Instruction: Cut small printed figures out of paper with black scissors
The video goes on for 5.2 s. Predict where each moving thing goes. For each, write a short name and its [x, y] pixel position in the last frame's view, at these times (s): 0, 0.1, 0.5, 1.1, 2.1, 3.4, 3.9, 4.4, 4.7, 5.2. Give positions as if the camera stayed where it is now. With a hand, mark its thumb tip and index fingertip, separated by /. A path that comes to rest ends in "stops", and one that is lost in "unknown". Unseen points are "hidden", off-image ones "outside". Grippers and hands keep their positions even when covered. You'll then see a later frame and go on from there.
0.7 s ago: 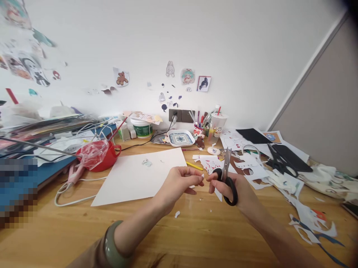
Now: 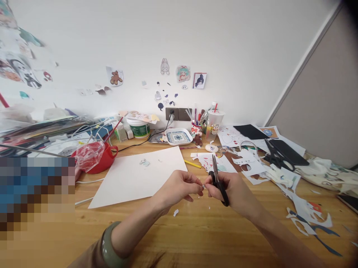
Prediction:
black-handled scissors: [218, 182] [218, 182] [221, 178] [221, 178] [220, 177] [209, 190] stops
tiny printed paper piece: [204, 185] [204, 185] [206, 183] [205, 182] [205, 182] [199, 169] stops
left hand: [202, 188]/[204, 190] [203, 188]/[205, 190] [206, 187]/[207, 188] [204, 184]/[205, 185] [203, 181]/[203, 184] [197, 168]/[196, 172] [197, 169]/[197, 172] stops
right hand: [206, 186]/[207, 189] [207, 187]/[207, 190] [208, 181]/[209, 184] [208, 180]/[208, 183] [209, 182]/[209, 185] [194, 192]/[198, 196] [194, 192]/[200, 196] stops

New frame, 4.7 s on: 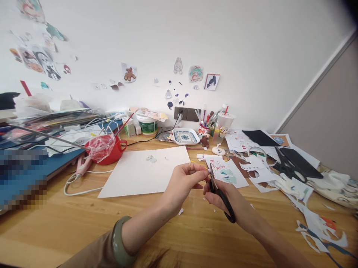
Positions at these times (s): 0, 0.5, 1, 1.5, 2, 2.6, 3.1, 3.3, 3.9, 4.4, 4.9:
right hand: [203, 193]/[208, 197] [203, 193]/[211, 198] [204, 192]/[213, 198] [205, 193]/[214, 200] [205, 194]/[215, 200] [206, 194]/[216, 201] [205, 193]/[213, 199] [206, 193]/[214, 199] [206, 192]/[217, 201] stops

